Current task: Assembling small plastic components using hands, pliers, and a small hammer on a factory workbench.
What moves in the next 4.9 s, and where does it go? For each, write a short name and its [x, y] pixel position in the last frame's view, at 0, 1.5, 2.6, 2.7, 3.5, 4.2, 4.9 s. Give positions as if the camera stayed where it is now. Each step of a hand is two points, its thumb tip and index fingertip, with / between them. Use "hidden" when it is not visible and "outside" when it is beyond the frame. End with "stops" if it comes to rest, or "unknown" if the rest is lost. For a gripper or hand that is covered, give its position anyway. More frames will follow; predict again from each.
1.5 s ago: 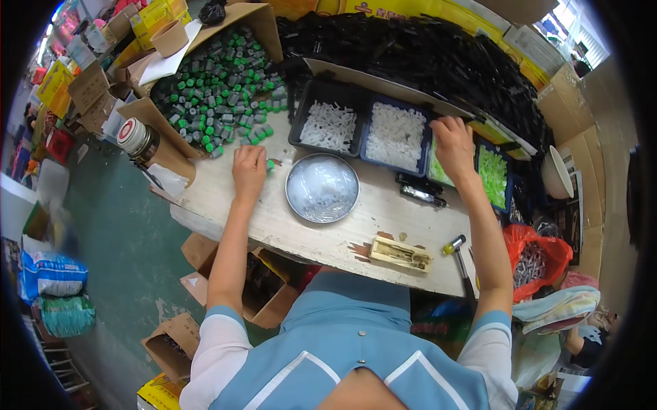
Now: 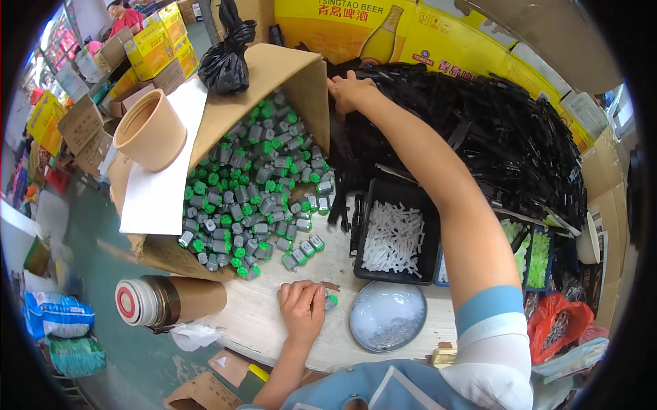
black plastic housing: hidden [483, 227] [469, 346] [465, 352] [457, 357] [460, 365] [460, 367]
gray and green motor: [330, 302] [330, 302] [330, 302] [330, 302] [322, 302] [435, 375] [446, 363]
bunch of black plastic shells: hidden [435, 191] [466, 229] stops
left hand: [321, 289]/[321, 289] [316, 275]/[313, 277] [306, 288]/[296, 276] [310, 288]/[300, 276] [319, 300]/[313, 295] [416, 361]/[420, 354] [436, 353]/[444, 349]
right hand: [344, 119]/[331, 89] [496, 241]/[479, 211] [463, 343]/[466, 330] [461, 347]/[463, 335] [435, 359]/[439, 344] [457, 353]/[458, 346] [455, 357]/[455, 352]

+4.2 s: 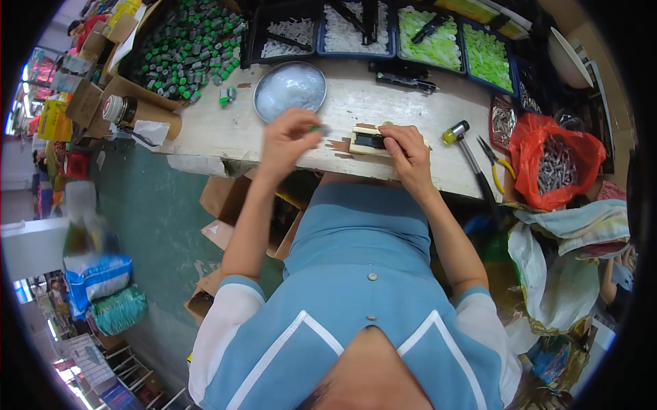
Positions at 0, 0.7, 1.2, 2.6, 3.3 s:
black plastic housing: [378, 141] [377, 142] [382, 141] [399, 148] [399, 148]
gray and green motor: [321, 130] [361, 141] [364, 138] [361, 141] hidden
small white plastic gear: hidden hidden hidden [363, 52] [386, 145]
small metal pin: hidden hidden hidden [488, 116] [391, 138]
left hand: [318, 134]/[317, 123] [362, 144]/[368, 136] [362, 135]/[360, 133] [356, 42]/[360, 43] [386, 148]/[388, 128]
right hand: [388, 142]/[385, 133] [384, 146]/[382, 140] [391, 140]/[388, 135] [489, 123]/[488, 118] [394, 134]/[392, 135]

